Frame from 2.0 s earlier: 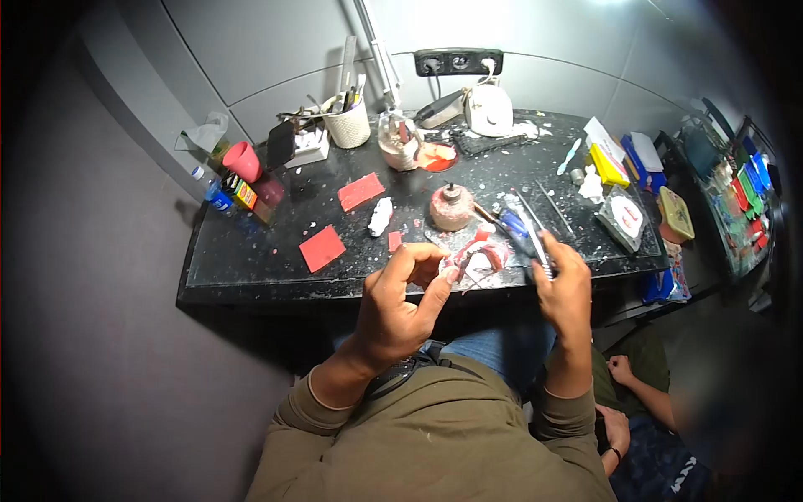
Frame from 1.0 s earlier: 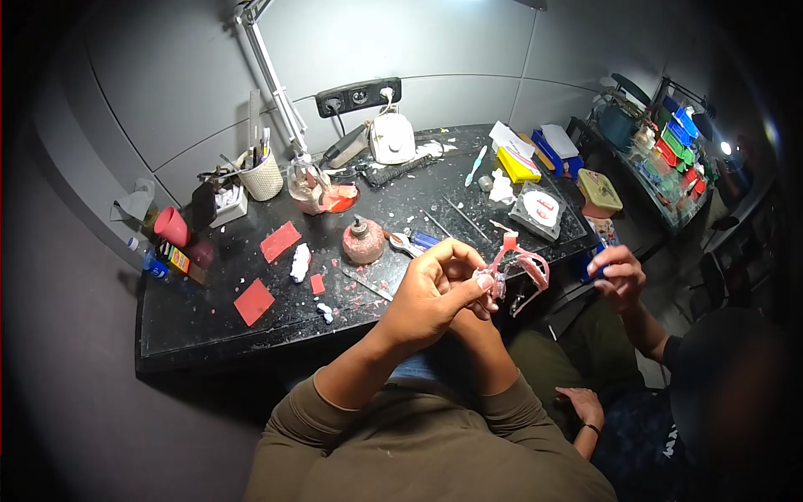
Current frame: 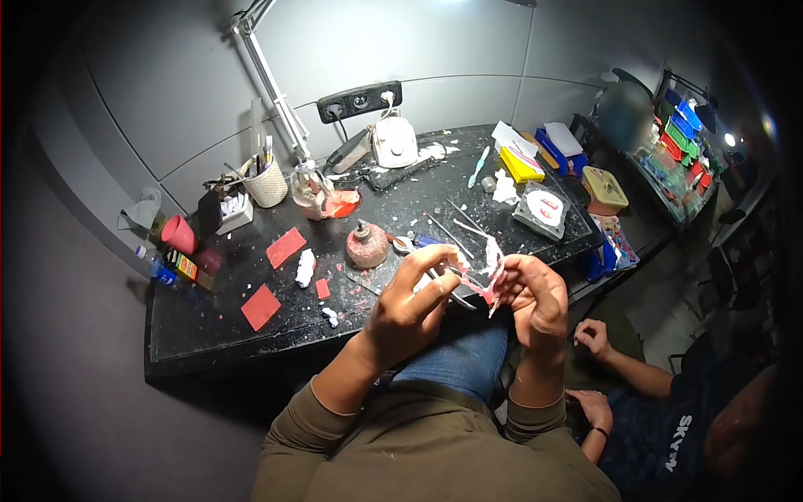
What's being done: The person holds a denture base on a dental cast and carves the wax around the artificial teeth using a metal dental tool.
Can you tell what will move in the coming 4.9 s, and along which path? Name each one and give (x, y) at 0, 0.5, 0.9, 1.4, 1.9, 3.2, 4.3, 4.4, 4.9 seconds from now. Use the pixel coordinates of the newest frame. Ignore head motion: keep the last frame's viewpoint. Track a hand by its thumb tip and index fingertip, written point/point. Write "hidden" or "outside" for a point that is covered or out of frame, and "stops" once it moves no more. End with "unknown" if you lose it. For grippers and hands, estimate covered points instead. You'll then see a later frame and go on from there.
pink denture framework with wires: (483, 267) (474, 269) (452, 260) (447, 259) (449, 263) (438, 274) (468, 241) (474, 239) (485, 235)
left hand: (453, 286)/(457, 278) (444, 278)/(441, 258) (423, 266)/(428, 269) (422, 267)/(427, 272) (424, 270)/(430, 272) (429, 280)/(435, 284) (412, 275)/(417, 256) (407, 277)/(418, 261) (221, 296)/(224, 283)
right hand: (529, 262)/(506, 264) (482, 266)/(480, 261) (450, 315)/(458, 271) (448, 315)/(458, 268) (444, 309)/(466, 261) (463, 282)/(461, 278) (484, 263)/(485, 256) (488, 261)/(488, 256) (501, 260)/(495, 257)

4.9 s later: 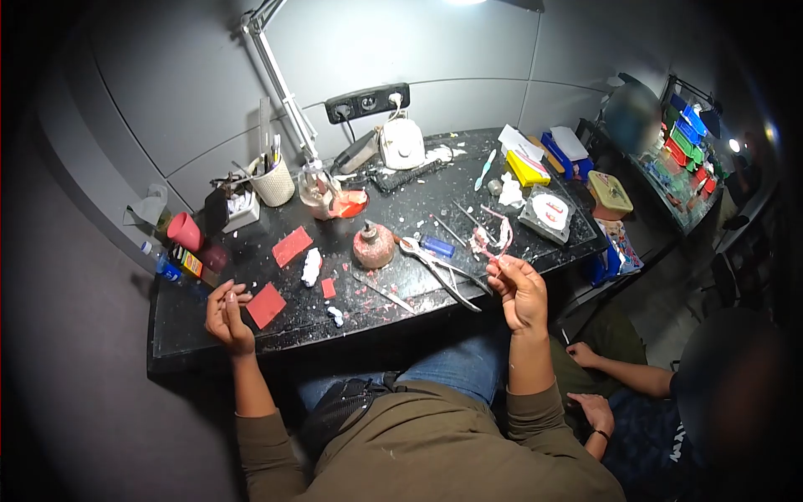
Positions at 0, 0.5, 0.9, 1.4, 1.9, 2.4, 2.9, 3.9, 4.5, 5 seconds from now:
pink denture framework with wires: (493, 236) (495, 235) (528, 223) (547, 233) (617, 328) stops
white dental cast with wax denture: (311, 266) (311, 266) (311, 266) (311, 266) (311, 266) (311, 266) (311, 266) (311, 266) (309, 257) (302, 252)
small pale blue lump: (335, 315) (335, 315) (335, 315) (335, 315) (335, 315) (335, 315) (335, 315) (453, 238) (460, 234) (464, 231)
left hand: (227, 293)/(230, 280) (234, 300)/(235, 296) (229, 299)/(233, 297) (221, 297)/(224, 299) (221, 299)/(222, 304) (228, 303)/(230, 307) (228, 305)/(230, 305) (244, 300)/(244, 296) (309, 265)/(301, 257) (311, 258)/(298, 244)
right hand: (506, 262)/(501, 259) (508, 262)/(504, 259) (538, 254)/(535, 248) (540, 248)/(535, 242) (569, 242)/(550, 230) (477, 283)/(489, 267) (475, 263)/(477, 254) (456, 244)/(458, 235) (460, 257)/(469, 242) (402, 311)/(407, 302)

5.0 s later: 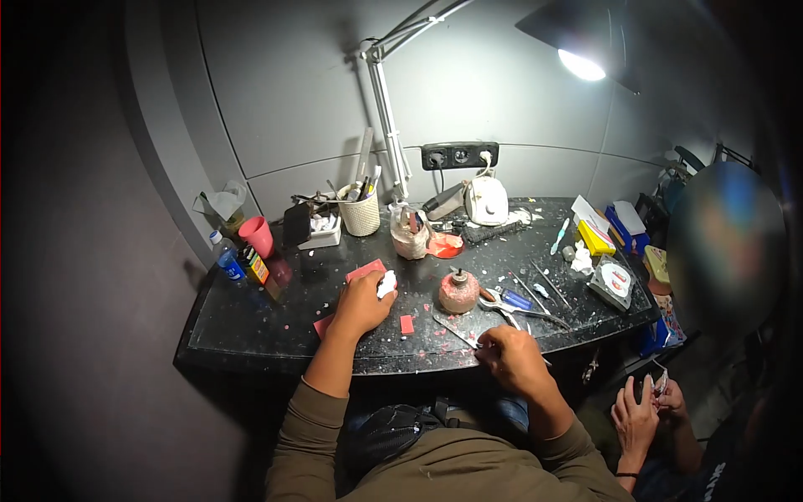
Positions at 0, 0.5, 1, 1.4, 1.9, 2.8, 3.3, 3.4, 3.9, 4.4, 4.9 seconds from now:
white dental cast with wax denture: (385, 284) (383, 268) (368, 262) (364, 265) (350, 269) (348, 268) (344, 267) (344, 267) (354, 265) stops
metal wax carving knife: (464, 338) (471, 328) (480, 314) (498, 314) (495, 318) (491, 324) (498, 325) (507, 327) (597, 339) (683, 336) hidden
left hand: (395, 291)/(383, 275) (377, 273)/(387, 266) (358, 270)/(363, 247) (357, 268)/(360, 253) (356, 269)/(350, 247) (345, 264)/(347, 259) (341, 264)/(343, 259) (340, 263)/(343, 257) (349, 264)/(351, 247) stops
right hand: (479, 356)/(484, 348) (491, 353)/(484, 334) (490, 332)/(494, 323) (491, 330)/(488, 325) (493, 333)/(491, 322) (487, 339)/(487, 330) (490, 340)/(487, 332) (501, 339)/(493, 334) (586, 331)/(587, 322) (665, 341)/(662, 340) (646, 349)/(646, 356)

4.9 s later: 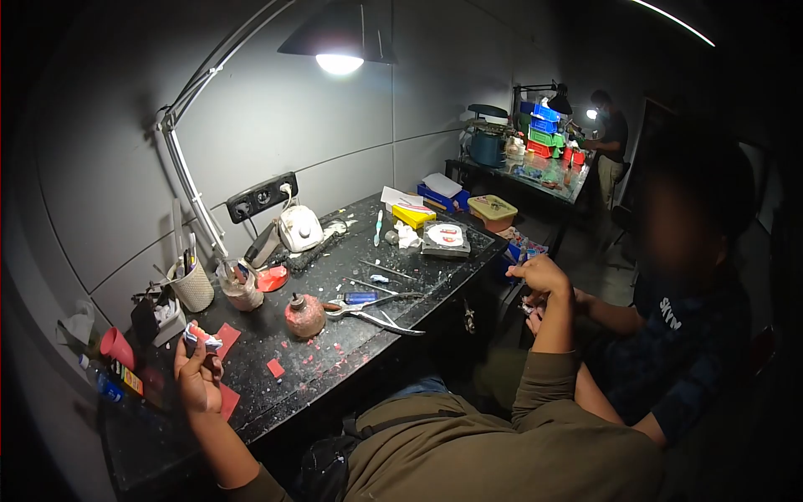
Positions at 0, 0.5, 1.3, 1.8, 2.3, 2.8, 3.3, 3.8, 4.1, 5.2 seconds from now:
white dental cast with wax denture: (203, 339) (204, 337) (205, 336) (205, 337) (208, 338) (197, 338) (290, 394) (293, 400) (279, 386) (290, 393)
metal wax carving knife: hidden hidden hidden hidden (350, 328) (334, 345) (375, 327) (374, 344) (359, 374) (370, 416)
left hand: (196, 335)/(192, 321) (200, 338)/(196, 320) (200, 337)/(196, 320) (201, 336)/(197, 320) (202, 337)/(199, 321) (184, 335)/(189, 332) (297, 406)/(263, 390) (309, 414)/(264, 403) (293, 394)/(261, 391) (308, 404)/(277, 406)
right hand: (510, 271)/(513, 277) (504, 274)/(514, 283) (508, 272)/(517, 280) (510, 273)/(517, 279) (349, 352)/(346, 360) (333, 362)/(334, 370) (357, 334)/(360, 327) (345, 356)/(342, 340) (322, 383)/(319, 371) (324, 409)/(310, 398)

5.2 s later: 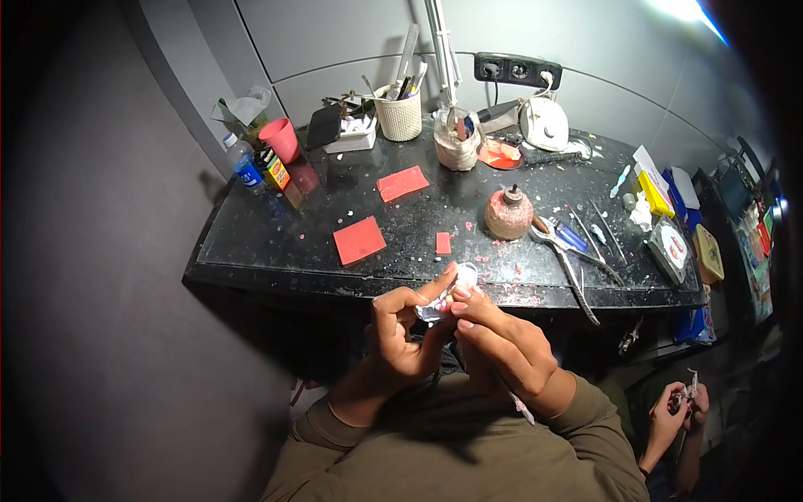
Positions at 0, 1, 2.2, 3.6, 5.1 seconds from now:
white dental cast with wax denture: (448, 294) (450, 312) (441, 315) (431, 319) (448, 303)
metal wax carving knife: (504, 385) (538, 354) (513, 363) (542, 314) (508, 368)
left hand: (455, 317)/(424, 299) (435, 309)/(437, 275) (417, 301)/(437, 277) (420, 283)/(448, 293) (452, 319)/(425, 297)
right hand: (469, 337)/(467, 319) (489, 308)/(496, 296) (466, 328)/(469, 318) (494, 322)/(496, 310) (471, 326)/(470, 312)

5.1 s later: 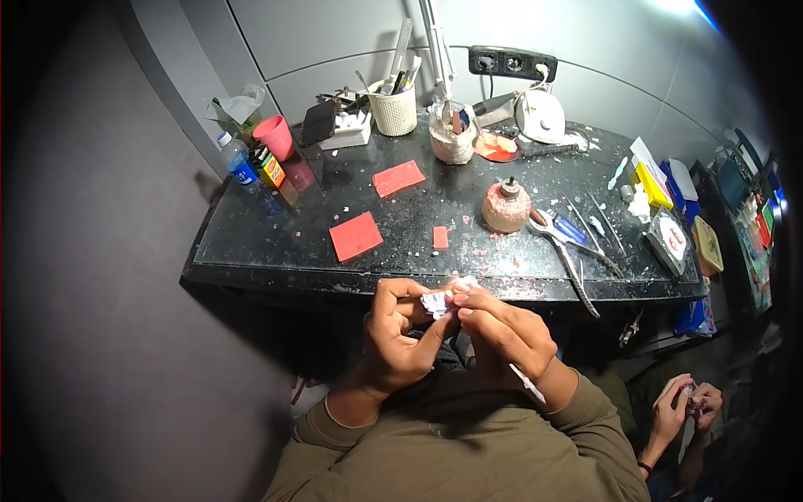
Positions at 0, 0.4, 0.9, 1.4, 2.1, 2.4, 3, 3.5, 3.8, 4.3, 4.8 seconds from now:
white dental cast with wax denture: (445, 297) (453, 302) (435, 318) (452, 287) (448, 288) (447, 289) (436, 306) (437, 306) (429, 319) (422, 342) (413, 347)
metal wax carving knife: (508, 363) (557, 309) (519, 342) (510, 355) (507, 357) (510, 353) (521, 314) (519, 314) (554, 285) (516, 353) (507, 361)
left hand: (450, 314)/(422, 292) (452, 314)/(429, 288) (414, 288)/(442, 290) (455, 314)/(427, 288) (453, 315)/(423, 290) (451, 312)/(425, 286) (426, 294)/(431, 270) (425, 294)/(431, 273) (407, 279)/(437, 287) (425, 290)/(445, 321) (430, 298)/(435, 335)
right hand: (469, 320)/(469, 307) (516, 273)/(519, 263) (467, 323)/(469, 311) (472, 317)/(472, 306) (465, 323)/(468, 307) (466, 321)/(469, 304) (476, 310)/(472, 300) (475, 308)/(469, 301) (518, 299)/(510, 298) (466, 340)/(461, 331) (459, 353)/(455, 342)

